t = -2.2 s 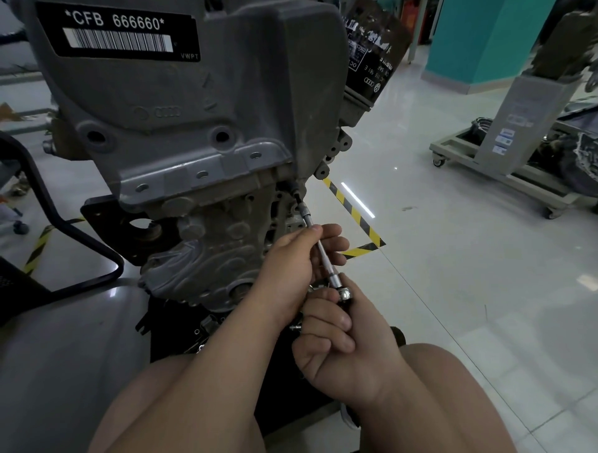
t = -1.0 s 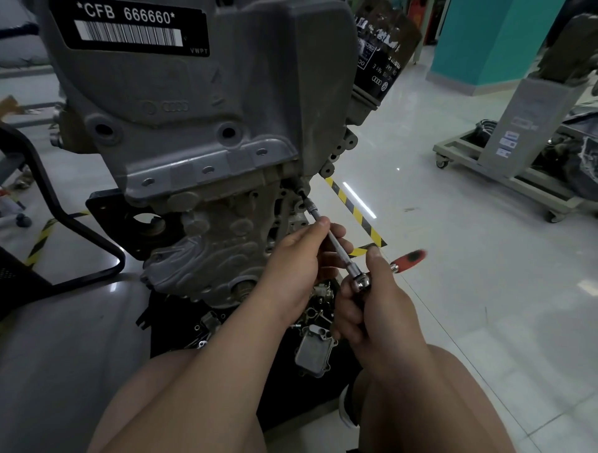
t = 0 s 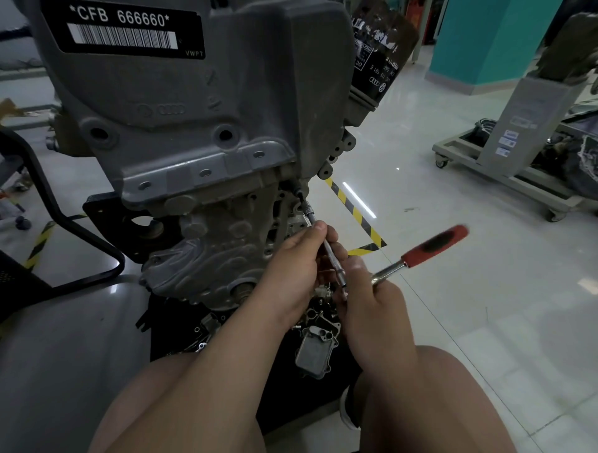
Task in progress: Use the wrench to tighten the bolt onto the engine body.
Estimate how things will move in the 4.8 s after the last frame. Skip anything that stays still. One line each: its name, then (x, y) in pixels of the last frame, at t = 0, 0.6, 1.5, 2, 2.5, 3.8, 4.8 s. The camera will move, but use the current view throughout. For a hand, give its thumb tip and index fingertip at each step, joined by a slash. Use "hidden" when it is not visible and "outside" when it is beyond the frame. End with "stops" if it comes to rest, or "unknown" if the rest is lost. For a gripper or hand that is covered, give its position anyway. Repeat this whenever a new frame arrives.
red-handled ratchet wrench with socket extension: (344, 282) (357, 283) (352, 281) (375, 278) (376, 274) (380, 271) (340, 289)
left hand: (321, 223)/(339, 243) (323, 222)/(351, 240) (326, 220)/(347, 251) (330, 222)/(348, 251) (332, 221)/(349, 248) (329, 226)/(352, 242) (322, 232)/(350, 250)

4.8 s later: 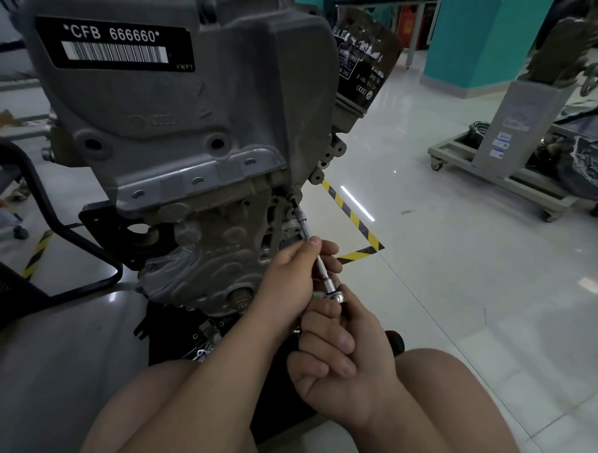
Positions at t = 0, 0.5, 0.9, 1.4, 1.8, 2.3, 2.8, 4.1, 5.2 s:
red-handled ratchet wrench with socket extension: (333, 292) (346, 287) (337, 269) (346, 289) (345, 289) (361, 282) (369, 280) (360, 282) (341, 290)
left hand: (315, 236)/(342, 254) (323, 237)/(342, 255) (327, 239)/(341, 257) (326, 238)/(351, 257) (326, 238)/(346, 261) (328, 239)/(346, 263) (327, 240)/(348, 260) (329, 240)/(342, 264) (323, 237)/(339, 263)
right hand: (334, 277)/(329, 311) (358, 263)/(323, 312) (323, 288)/(337, 292) (355, 265)/(331, 315) (352, 265)/(336, 313) (333, 277)/(340, 311) (354, 265)/(318, 303) (329, 280)/(338, 304) (345, 264)/(338, 309)

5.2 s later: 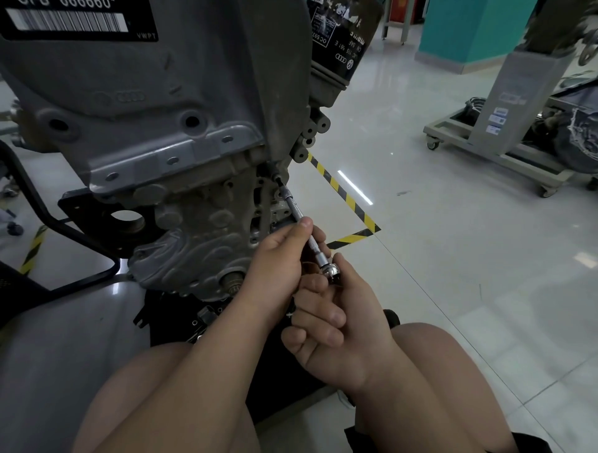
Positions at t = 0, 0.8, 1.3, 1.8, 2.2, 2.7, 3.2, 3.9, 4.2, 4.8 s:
red-handled ratchet wrench with socket extension: (328, 268) (352, 257) (332, 265) (332, 265) (345, 259) (340, 263) (331, 269) (345, 259) (339, 265) (331, 269)
left hand: (309, 216)/(325, 241) (317, 218)/(330, 242) (313, 219)/(331, 239) (318, 216)/(331, 235) (317, 220)/(331, 239) (311, 216)/(341, 232) (312, 217)/(331, 239) (311, 217)/(329, 240) (314, 216)/(340, 234) (319, 221)/(330, 243)
right hand: (331, 242)/(323, 286) (335, 243)/(314, 289) (333, 246)/(329, 279) (345, 237)/(315, 284) (319, 255)/(317, 255) (343, 238)/(322, 279) (333, 240)/(319, 284) (321, 250)/(316, 286) (345, 237)/(317, 285) (332, 242)/(320, 286)

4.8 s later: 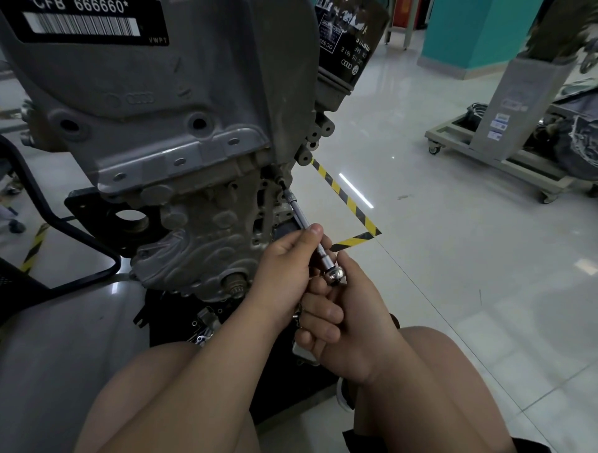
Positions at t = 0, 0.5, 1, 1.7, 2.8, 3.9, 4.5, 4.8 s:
red-handled ratchet wrench with socket extension: (334, 272) (355, 261) (339, 268) (342, 266) (345, 265) (355, 259) (334, 270) (329, 270)
left hand: (322, 223)/(333, 245) (320, 224)/(334, 247) (319, 218)/(343, 238) (319, 226)/(343, 240) (318, 228)/(347, 236) (317, 227)/(340, 243) (314, 222)/(341, 241) (317, 221)/(332, 244)
right hand: (334, 245)/(323, 288) (333, 249)/(321, 300) (343, 243)/(312, 280) (346, 238)/(317, 288) (351, 239)/(327, 281) (333, 256)/(338, 290) (344, 243)/(318, 294) (334, 247)/(321, 294)

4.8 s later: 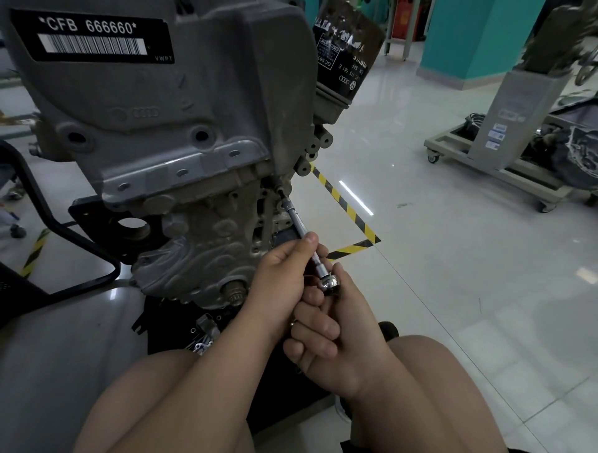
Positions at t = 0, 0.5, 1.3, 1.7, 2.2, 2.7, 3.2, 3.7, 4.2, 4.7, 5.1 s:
red-handled ratchet wrench with socket extension: (326, 279) (328, 280) (330, 281) (333, 276) (332, 280) (344, 275) (332, 281) (335, 276) (327, 278) (343, 270) (325, 281)
right hand: (332, 256)/(318, 302) (333, 254)/(290, 287) (334, 253)/(305, 290) (332, 254)/(326, 292) (337, 251)/(305, 296) (316, 269)/(314, 280) (324, 257)/(297, 286) (339, 254)/(324, 293) (328, 271)/(306, 305) (316, 258)/(302, 284) (328, 255)/(304, 284)

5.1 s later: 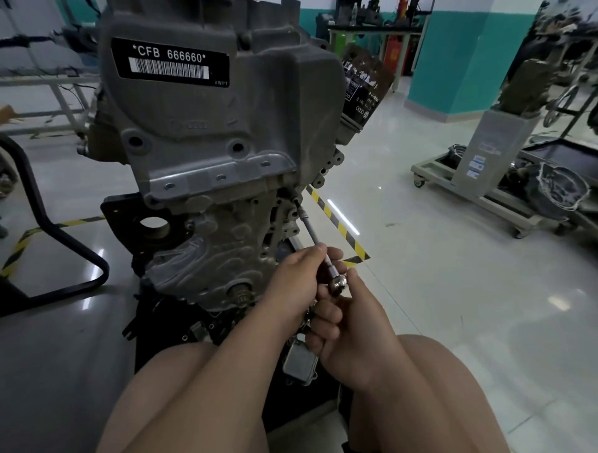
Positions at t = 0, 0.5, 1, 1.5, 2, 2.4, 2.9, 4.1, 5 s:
red-handled ratchet wrench with socket extension: (336, 280) (337, 279) (345, 278) (341, 278) (336, 281) (352, 277) (354, 274) (353, 276) (338, 280)
left hand: (324, 242)/(348, 257) (324, 241)/(345, 257) (322, 241)/(341, 258) (325, 243)/(346, 259) (327, 245)/(341, 263) stops
right hand: (341, 256)/(318, 282) (344, 263)/(312, 271) (322, 279)/(319, 280) (348, 265)/(311, 292) (344, 266)/(311, 305) (332, 266)/(317, 306) (335, 268)/(316, 275) (334, 267)/(324, 304) (347, 263)/(304, 303)

